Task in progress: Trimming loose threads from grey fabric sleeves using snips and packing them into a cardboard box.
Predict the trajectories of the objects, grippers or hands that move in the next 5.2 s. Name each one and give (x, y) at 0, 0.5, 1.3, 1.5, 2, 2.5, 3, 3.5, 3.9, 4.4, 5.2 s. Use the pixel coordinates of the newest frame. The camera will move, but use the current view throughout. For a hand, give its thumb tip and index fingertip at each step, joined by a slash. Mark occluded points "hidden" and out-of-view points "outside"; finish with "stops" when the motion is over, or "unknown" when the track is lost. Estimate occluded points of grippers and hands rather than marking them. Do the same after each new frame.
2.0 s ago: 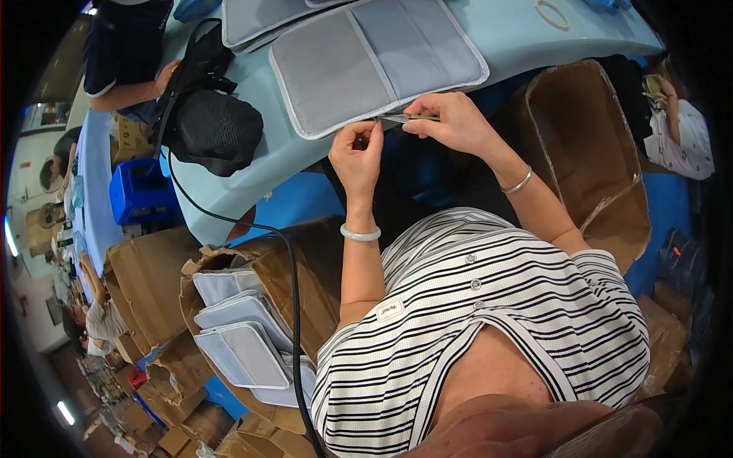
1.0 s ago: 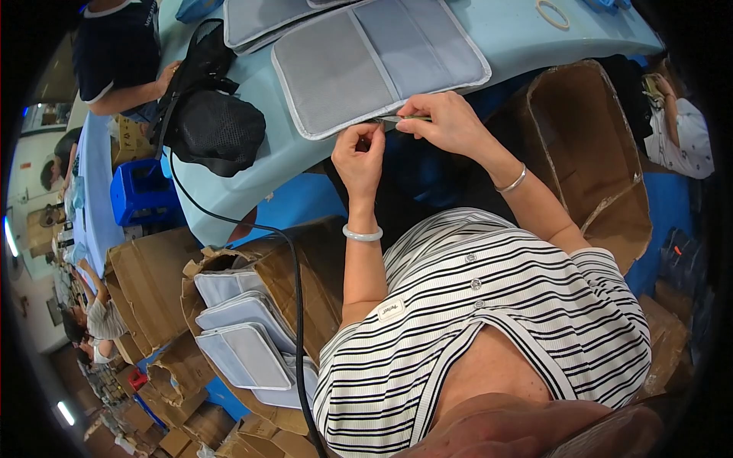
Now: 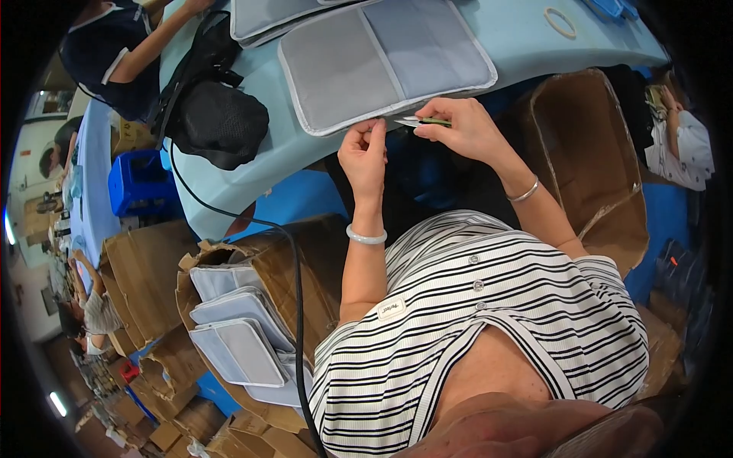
green-handled thread snips: (423, 121) (405, 119) (406, 119) (411, 119) (414, 127) (405, 124) (427, 132) (426, 134) (418, 129) (418, 122) (469, 128)
left hand: (380, 121)/(382, 123) (379, 127)/(381, 129) (380, 132)/(381, 134) (378, 134)/(378, 141) (376, 128)/(378, 128) (375, 131)/(378, 131) (399, 163)/(402, 163) (383, 129)/(381, 129) (394, 133)/(393, 134) (397, 131)/(396, 133) (388, 141)/(382, 141)
right hand: (420, 130)/(423, 118) (403, 126)/(405, 113) (403, 124)/(406, 112) (410, 127)/(412, 114) (412, 136)/(420, 119) (403, 133)/(410, 120) (424, 141)/(429, 125) (423, 143)/(428, 127) (416, 138)/(423, 121) (413, 130)/(421, 117) (462, 136)/(468, 121)

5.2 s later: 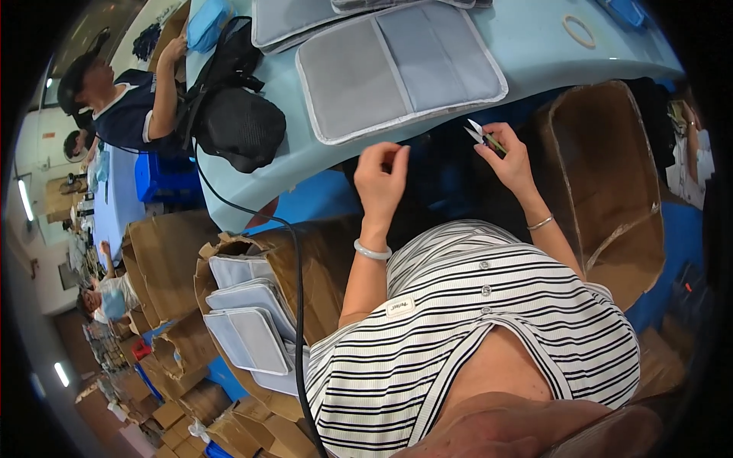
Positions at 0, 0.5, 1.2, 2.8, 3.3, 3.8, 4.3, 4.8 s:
green-handled thread snips: (486, 139) (449, 152) (419, 149) (397, 139) stops
left hand: (403, 149)/(397, 149) (363, 135)/(364, 142) (372, 137)/(366, 142) (365, 137)/(359, 141) (368, 137)/(365, 144) (369, 144)/(365, 150) (367, 136)/(362, 140) (369, 138)/(364, 143)
right hand: (477, 147)/(485, 132) (446, 163)/(453, 146) (417, 159)/(425, 142) (398, 147)/(404, 133) (394, 147)/(400, 134) (398, 149)/(405, 136) (396, 148)/(403, 134) (394, 146)/(399, 134)

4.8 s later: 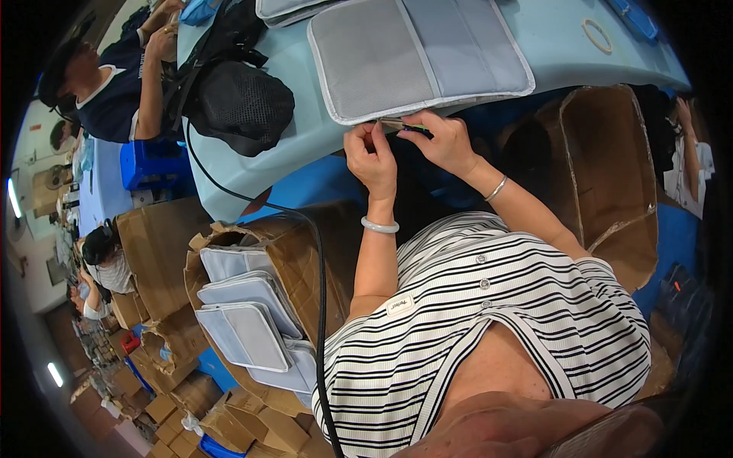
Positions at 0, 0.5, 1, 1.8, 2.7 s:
green-handled thread snips: (404, 127) (415, 136) (410, 133) (394, 126) (538, 118)
left hand: (377, 123)/(372, 128) (369, 134)/(360, 137) (361, 123)/(354, 126) (365, 127)/(361, 129) (418, 101)/(439, 76)
right hand: (404, 133)/(410, 120) (410, 147)/(419, 131) (407, 142)/(414, 128) (392, 135)/(402, 121) (526, 118)/(532, 113)

